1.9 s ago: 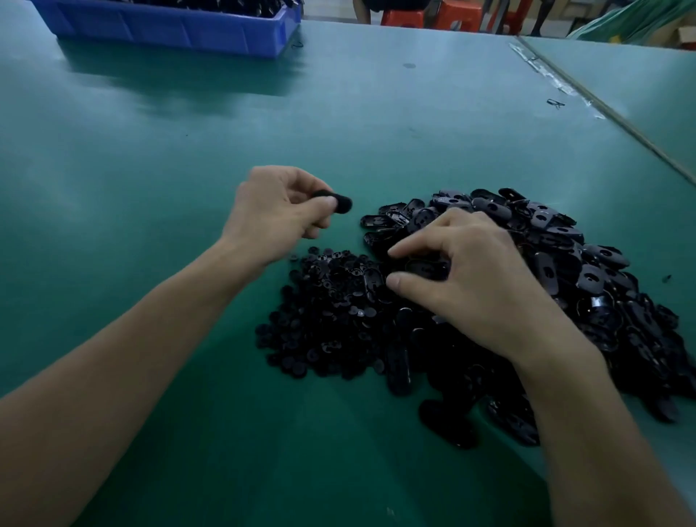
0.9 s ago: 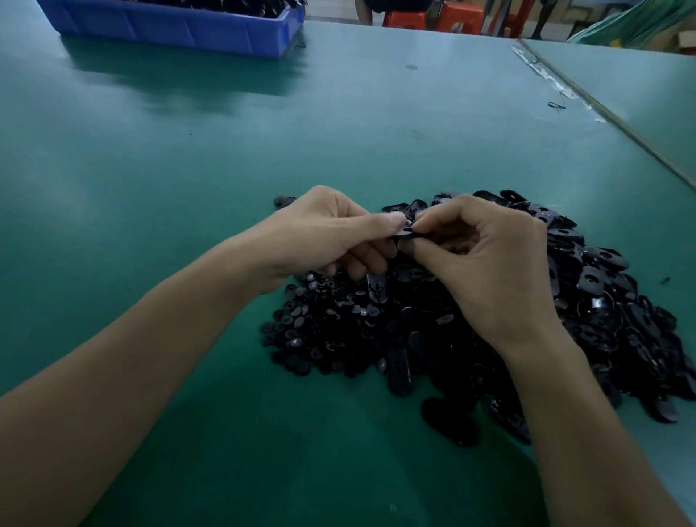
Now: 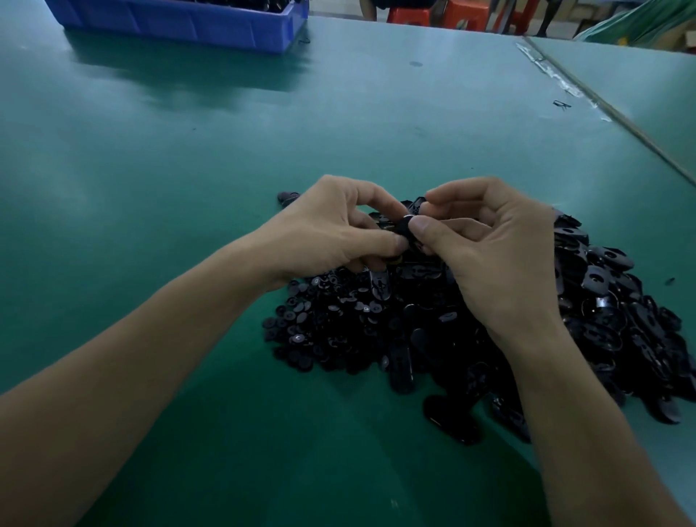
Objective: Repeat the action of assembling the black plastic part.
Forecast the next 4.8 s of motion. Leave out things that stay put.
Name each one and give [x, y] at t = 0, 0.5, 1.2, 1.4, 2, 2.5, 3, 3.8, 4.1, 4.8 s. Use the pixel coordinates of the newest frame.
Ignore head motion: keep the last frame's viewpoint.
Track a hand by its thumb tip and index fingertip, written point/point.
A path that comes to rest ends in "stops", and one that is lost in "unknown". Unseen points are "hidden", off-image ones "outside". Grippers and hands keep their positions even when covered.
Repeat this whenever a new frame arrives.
black oval plastic part: [402, 227] [359, 201] [372, 192] [379, 197] [396, 216] [403, 216] [403, 215] [411, 222] [411, 227] [407, 233]
small black plastic button: hidden hidden [401, 236] [412, 225] [412, 223] [414, 224] [413, 221] hidden hidden hidden
left hand: [403, 243]/[407, 228] [375, 176]/[373, 181] [365, 192]/[365, 187] [374, 197]/[372, 193] [392, 224]/[397, 214] [395, 225]/[398, 212] [392, 226]/[399, 214] [404, 236]/[414, 220] [401, 239]/[415, 223] [399, 241]/[416, 232]
right hand: [413, 218]/[430, 200] [338, 289]/[346, 281] [402, 230]/[402, 231] [415, 228]/[402, 214] [416, 229]/[411, 214] [411, 235]/[421, 221] [418, 229]/[423, 220] [421, 225]/[453, 219] [417, 230]/[443, 236] [406, 242]/[437, 244]

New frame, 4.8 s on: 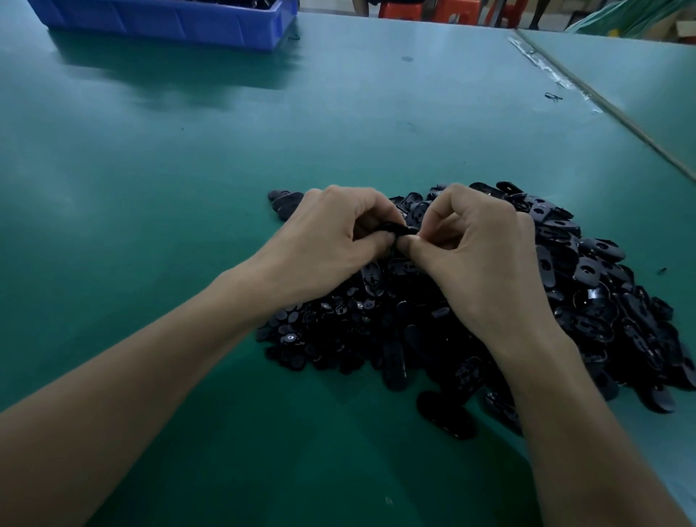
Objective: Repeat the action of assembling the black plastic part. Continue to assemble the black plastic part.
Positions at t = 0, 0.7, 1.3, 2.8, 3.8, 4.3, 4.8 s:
black oval plastic part: [398, 229] [390, 217] [392, 217] [400, 223] [296, 199] [289, 197] hidden
black oval plastic part: hidden hidden hidden hidden hidden [388, 233] [399, 212]
left hand: [390, 238]/[407, 228] [385, 224]/[398, 219] [388, 223]/[399, 220] [396, 234]/[403, 228] [302, 191]/[290, 189] [299, 191]/[291, 184] [392, 208]/[387, 214]
right hand: [397, 238]/[427, 240] [406, 222]/[403, 208] [401, 221]/[400, 207] [406, 228]/[408, 225] [355, 271]/[365, 236] [376, 239]/[377, 239] [398, 230]/[408, 206]

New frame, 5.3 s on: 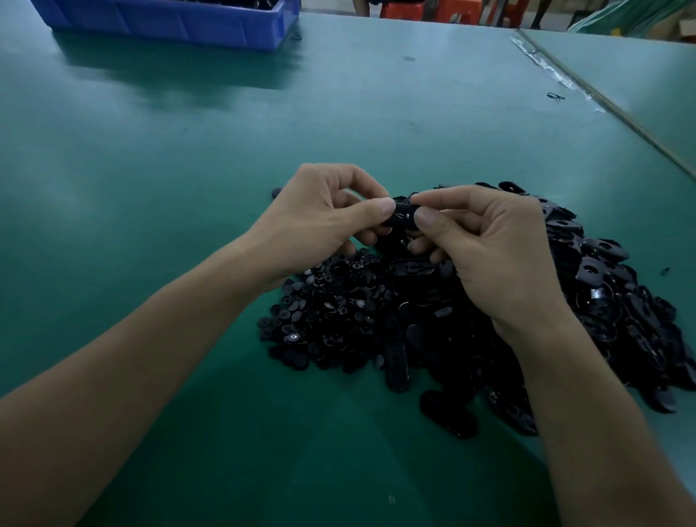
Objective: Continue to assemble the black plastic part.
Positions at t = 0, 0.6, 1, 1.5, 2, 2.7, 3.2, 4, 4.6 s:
black oval plastic part: [400, 214] [407, 198] [402, 199] [401, 206] [413, 199] [395, 186] [372, 179] [375, 195] [383, 203]
small black plastic button: hidden hidden hidden hidden hidden hidden hidden [387, 231] [405, 217]
left hand: [389, 206]/[386, 212] [397, 203]/[401, 186] [386, 195]/[395, 192] [396, 194]/[395, 205] [406, 221]/[401, 209] [376, 186]/[388, 175] [356, 184]/[369, 166] [361, 194]/[367, 187] [369, 210]/[376, 191]
right hand: [416, 210]/[411, 199] [399, 218]/[408, 182] [405, 213]/[402, 169] [383, 227]/[397, 177] [417, 201]/[427, 190] [423, 197]/[430, 204] [350, 280]/[349, 274] [388, 230]/[386, 236] [404, 222]/[410, 215]

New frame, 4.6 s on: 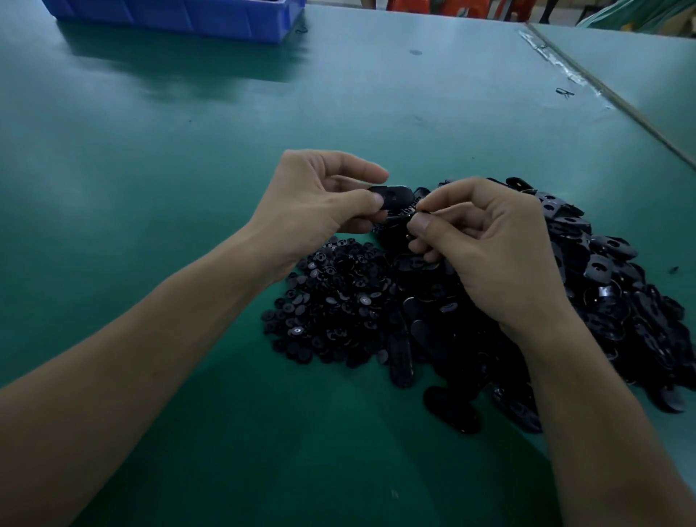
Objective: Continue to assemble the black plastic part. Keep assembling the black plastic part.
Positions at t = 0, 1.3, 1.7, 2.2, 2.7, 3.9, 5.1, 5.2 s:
black oval plastic part: [390, 198] [409, 208] [410, 208] [409, 221] [411, 226] [407, 216] [399, 210] [402, 208]
left hand: [376, 204]/[383, 185] [393, 219]/[406, 201] [393, 219]/[403, 200] [397, 232]/[420, 213] [401, 233]/[429, 217] [402, 228]/[410, 202] [401, 229]/[399, 205] [403, 228]/[400, 203]
right hand: [411, 217]/[417, 210] [428, 206]/[428, 202] [425, 208]/[451, 201] [413, 225]/[438, 220] [418, 229]/[443, 230] [419, 220]/[417, 213] [413, 211]/[405, 204] [417, 208]/[411, 202]

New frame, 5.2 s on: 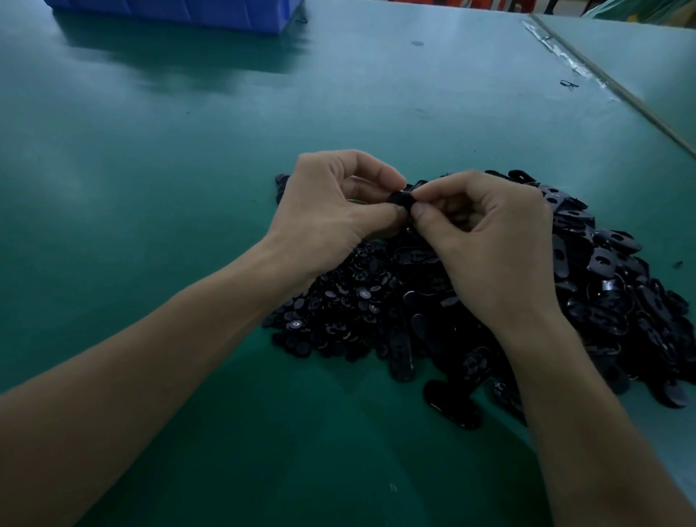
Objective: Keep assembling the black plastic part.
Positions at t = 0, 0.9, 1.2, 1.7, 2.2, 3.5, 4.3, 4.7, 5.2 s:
black oval plastic part: [401, 199] [407, 198] [402, 196] [398, 196] [401, 194] [413, 207] [415, 211] [413, 206] [409, 202]
left hand: [402, 220]/[399, 194] [402, 214]/[408, 191] [402, 210]/[412, 185] [392, 214]/[402, 194] [398, 206]/[404, 190] [402, 210]/[399, 195] [404, 216]/[398, 202] [400, 208]/[393, 199] [401, 216]/[393, 193]
right hand: [416, 199]/[410, 193] [420, 194]/[421, 195] [415, 197]/[412, 188] [408, 200]/[410, 182] [412, 196]/[419, 175] [416, 210]/[418, 197] [417, 211]/[418, 203] [420, 207]/[416, 188] [419, 197]/[421, 179]

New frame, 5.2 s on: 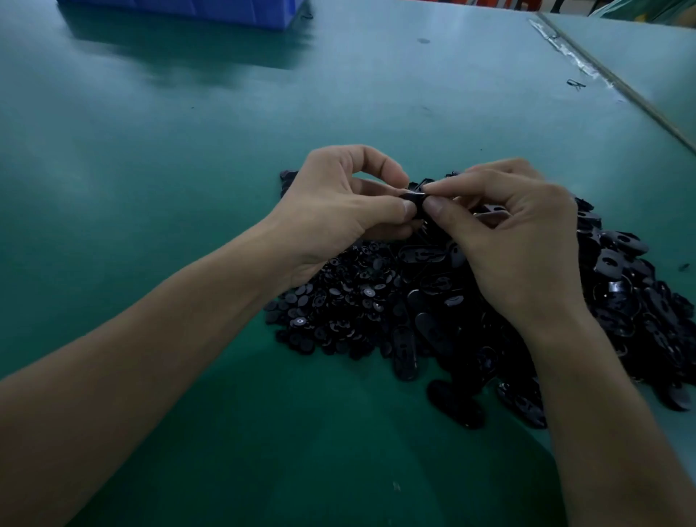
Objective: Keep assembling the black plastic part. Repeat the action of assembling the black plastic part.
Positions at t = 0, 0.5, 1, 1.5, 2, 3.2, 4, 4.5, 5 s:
black oval plastic part: [415, 201] [423, 195] [422, 195] [424, 186] [417, 191] [419, 209] [407, 212] [396, 210] [409, 205]
small black plastic button: hidden hidden hidden [457, 184] [440, 198] hidden hidden hidden hidden
left hand: [408, 215]/[400, 191] [415, 211]/[405, 181] [417, 213]/[412, 178] [403, 202]/[405, 171] [398, 203]/[401, 176] [399, 219]/[426, 194] [410, 221]/[416, 205] [402, 215]/[411, 201] [409, 214]/[402, 203]
right hand: [426, 196]/[428, 178] [434, 194]/[442, 183] [436, 194]/[437, 185] [455, 190]/[446, 170] [442, 196]/[431, 185] [423, 211]/[451, 216] [411, 231]/[422, 223] [405, 226]/[436, 218] [418, 216]/[447, 212]

